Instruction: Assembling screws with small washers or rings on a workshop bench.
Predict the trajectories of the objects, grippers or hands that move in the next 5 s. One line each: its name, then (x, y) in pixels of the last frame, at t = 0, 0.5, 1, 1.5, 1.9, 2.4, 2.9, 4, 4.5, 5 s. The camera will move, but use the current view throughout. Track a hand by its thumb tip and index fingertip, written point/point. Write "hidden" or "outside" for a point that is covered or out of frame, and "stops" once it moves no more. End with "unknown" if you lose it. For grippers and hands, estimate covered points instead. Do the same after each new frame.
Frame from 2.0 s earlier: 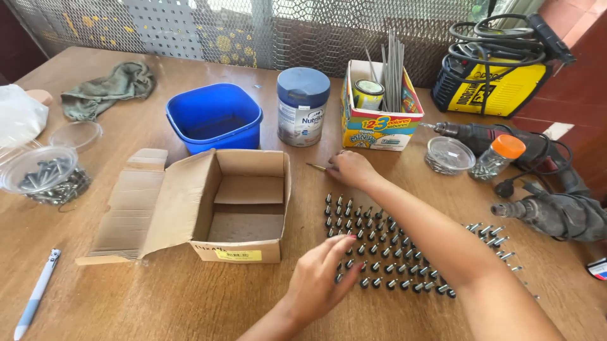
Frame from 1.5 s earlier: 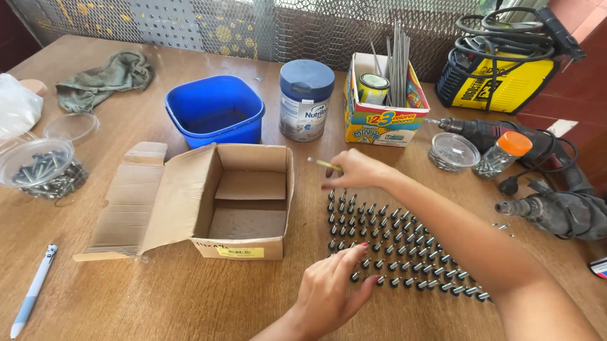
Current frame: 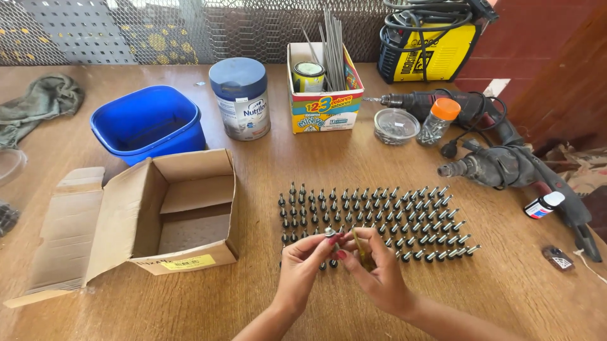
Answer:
yellow screwdriver with black and red cap: (363, 254) (365, 262) (412, 279) (405, 264) (405, 277) stops
hex-head screw with black washer: (332, 239) (312, 235) (341, 266) stops
left hand: (334, 242)/(341, 236) (313, 233)/(323, 235) (341, 259)/(351, 273) stops
right hand: (340, 258)/(341, 246) (385, 253)/(380, 237) (366, 259)/(364, 251) (359, 262)/(354, 258) (357, 268)/(352, 263) (357, 267)/(351, 263) (355, 268)/(351, 263) (356, 269)/(352, 267) stops

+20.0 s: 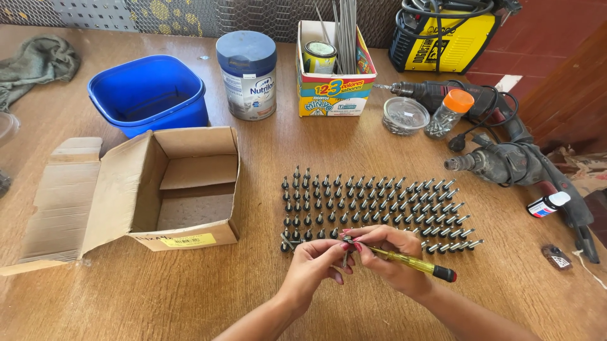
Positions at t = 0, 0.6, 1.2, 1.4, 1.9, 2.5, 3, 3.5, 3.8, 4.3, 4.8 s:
yellow screwdriver with black and red cap: (405, 260) (407, 259) (394, 257) (410, 238) (403, 250) (407, 253) (404, 255) (406, 250) stops
left hand: (345, 246)/(353, 251) (345, 247)/(352, 247) (351, 251)/(354, 254) (343, 243)/(356, 246) (342, 242)/(351, 250) (347, 246)/(356, 255) (354, 254)/(357, 261) (351, 251)/(363, 256) (356, 252)/(356, 256) (355, 257)/(358, 260) (355, 257)/(357, 262)
right hand: (358, 249)/(356, 247) (359, 250)/(359, 247) (351, 249)/(350, 243) (365, 233)/(362, 224) (362, 249)/(363, 244) (360, 249)/(365, 247) (358, 251)/(362, 250) (360, 248)/(367, 246) stops

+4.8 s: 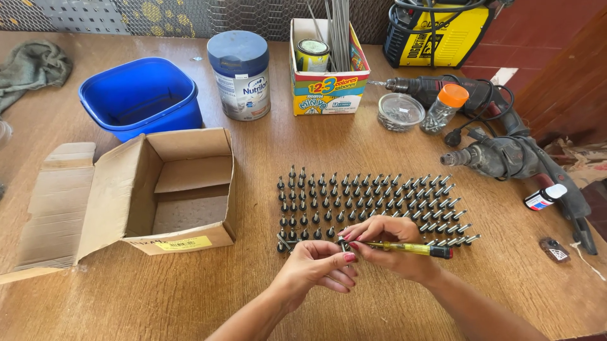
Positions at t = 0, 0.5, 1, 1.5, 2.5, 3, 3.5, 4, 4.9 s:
yellow screwdriver with black and red cap: (402, 247) (403, 244) (399, 248) (402, 246) (406, 244) (401, 254) (388, 268) (384, 266) (381, 273)
hex-head screw with black washer: (345, 252) (346, 252) (345, 253) (345, 251) (345, 248) (345, 250) (203, 159) (198, 165) (192, 174)
left hand: (352, 256)/(354, 260) (349, 253)/(359, 260) (352, 255)/(352, 260) (349, 250)/(363, 256) (343, 249)/(360, 254) (346, 252)/(361, 259) (210, 163)/(206, 159) (246, 153)/(240, 146) (283, 257)/(287, 254)
right hand: (356, 249)/(362, 245) (359, 245)/(364, 242) (354, 249)/(358, 247) (357, 244)/(362, 243) (362, 245)/(368, 240) (353, 249)/(357, 243) (347, 245)/(351, 241) (347, 240)/(353, 238) (344, 248)/(350, 245)

